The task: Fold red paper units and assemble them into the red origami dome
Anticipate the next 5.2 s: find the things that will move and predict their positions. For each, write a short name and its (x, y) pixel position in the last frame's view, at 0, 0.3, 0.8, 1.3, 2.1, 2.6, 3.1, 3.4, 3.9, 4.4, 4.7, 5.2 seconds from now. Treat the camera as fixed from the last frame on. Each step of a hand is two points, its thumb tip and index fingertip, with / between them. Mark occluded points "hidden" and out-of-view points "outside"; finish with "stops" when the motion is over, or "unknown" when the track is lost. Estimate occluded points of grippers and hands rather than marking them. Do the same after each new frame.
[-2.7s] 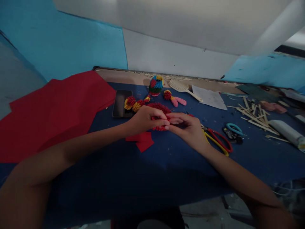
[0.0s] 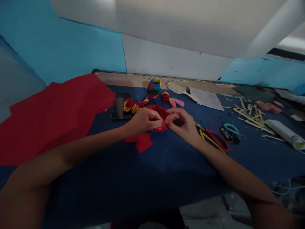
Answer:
small folded red paper unit: (163, 124) (162, 129) (164, 113) (165, 118) (164, 117) (165, 117) (167, 119) (167, 119) (166, 121) (164, 127) (164, 126) (163, 122)
left hand: (160, 122)/(161, 126) (159, 131)/(160, 134) (162, 114)/(163, 119) unknown
right hand: (166, 122)/(166, 112) (166, 129)/(161, 125) (169, 119)/(165, 118) (168, 117)/(166, 119) (166, 116)/(165, 114) (166, 120)/(168, 124) (171, 114)/(167, 115) (170, 116)/(168, 118) (168, 119)/(165, 119) (165, 126)/(163, 126) (165, 124)/(164, 124) (166, 126)/(163, 122)

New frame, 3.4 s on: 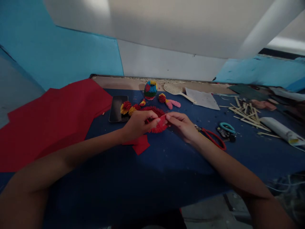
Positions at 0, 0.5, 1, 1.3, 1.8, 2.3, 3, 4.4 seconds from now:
small folded red paper unit: (163, 120) (162, 122) (160, 128) (160, 126) (159, 123) (162, 118) stops
left hand: (159, 119)/(158, 124) (159, 122)/(157, 125) (157, 127)/(150, 135) (156, 126)/(154, 134) (155, 123)/(160, 130) (157, 118)/(160, 124) (159, 116)/(158, 125) (160, 122)/(160, 123)
right hand: (165, 117)/(163, 119) (163, 120)/(161, 120) (161, 127)/(159, 127) (161, 125)/(160, 125) (162, 127)/(158, 123) (160, 129)/(155, 119) (161, 128)/(156, 120) (164, 120)/(163, 120)

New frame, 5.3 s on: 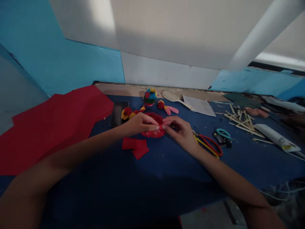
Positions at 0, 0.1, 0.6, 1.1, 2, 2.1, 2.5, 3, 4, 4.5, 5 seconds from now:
red origami dome: (152, 125) (152, 125) (152, 125) (152, 125) (152, 125) (152, 125) (152, 125) (152, 125) (152, 125) (158, 122) (153, 132)
small folded red paper unit: (161, 127) (161, 127) (161, 129) (160, 126) (157, 123) (158, 125) (161, 127) (162, 127) (163, 122) (170, 116) (165, 119)
left hand: (159, 128)/(160, 130) (159, 128)/(160, 131) (159, 132)/(159, 134) (158, 126)/(157, 130) (154, 121)/(157, 127) (154, 122)/(156, 128) (160, 125)/(157, 131) (160, 129)/(161, 130) (157, 131)/(160, 127) (156, 122)/(155, 125) (161, 127)/(154, 127)
right hand: (162, 126)/(162, 122) (163, 127)/(162, 123) (161, 131)/(160, 124) (160, 127)/(160, 129) (161, 131)/(155, 127) (161, 129)/(155, 127) (160, 131)/(159, 126) (163, 128)/(162, 127) (166, 124)/(162, 122) (171, 115)/(169, 114) (167, 119)/(166, 116)

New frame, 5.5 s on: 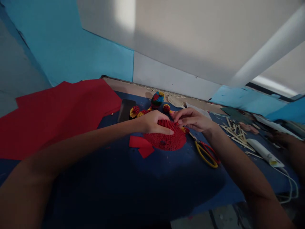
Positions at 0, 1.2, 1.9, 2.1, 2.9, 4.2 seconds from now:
red origami dome: (165, 135) (165, 136) (164, 136) (164, 136) (164, 121) (168, 130)
left hand: (175, 134)/(167, 132) (175, 134)/(166, 133) (174, 137)/(164, 133) (174, 138)/(159, 132) (158, 117)/(159, 105) (154, 133)/(150, 134)
right hand: (178, 124)/(175, 121) (176, 125)/(174, 123) (175, 128)/(174, 127) (173, 129)/(173, 126) (167, 128)/(167, 125) (170, 129)/(166, 123)

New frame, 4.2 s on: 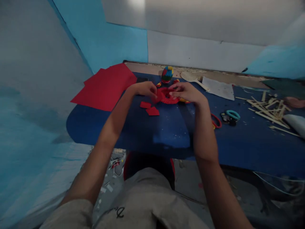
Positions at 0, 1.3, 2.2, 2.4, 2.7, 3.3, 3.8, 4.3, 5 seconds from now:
small folded red paper unit: hidden (164, 89) (164, 92) (165, 91) (163, 82) (164, 87) (165, 89) (166, 89) (162, 88)
left hand: (157, 99)/(153, 100) (167, 92)/(164, 88) (164, 95)/(162, 96) (168, 94)/(163, 97) (164, 85)/(164, 90) (163, 87)/(164, 88) (163, 91)/(164, 90) (165, 89)/(166, 89) (167, 87)/(160, 91)
right hand: (168, 94)/(167, 91) (163, 89)/(163, 88) (163, 91)/(166, 91) (164, 89)/(166, 90) (169, 86)/(171, 79) (164, 92)/(164, 92) (164, 91)/(166, 89) (166, 88)/(166, 90) (160, 93)/(161, 88)

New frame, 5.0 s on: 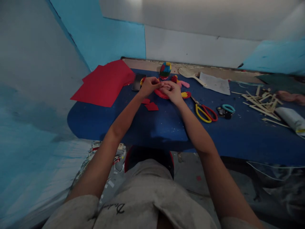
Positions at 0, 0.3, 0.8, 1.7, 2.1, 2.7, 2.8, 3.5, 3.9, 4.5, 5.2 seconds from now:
right hand: (159, 88)/(160, 84) (165, 82)/(165, 81) (164, 85)/(162, 85) (162, 87)/(161, 85) (160, 92)/(161, 86) (163, 86)/(161, 85) (164, 85)/(163, 85) (167, 81)/(167, 83) (166, 81)/(165, 83) (165, 81)/(166, 86) (171, 78)/(167, 82)

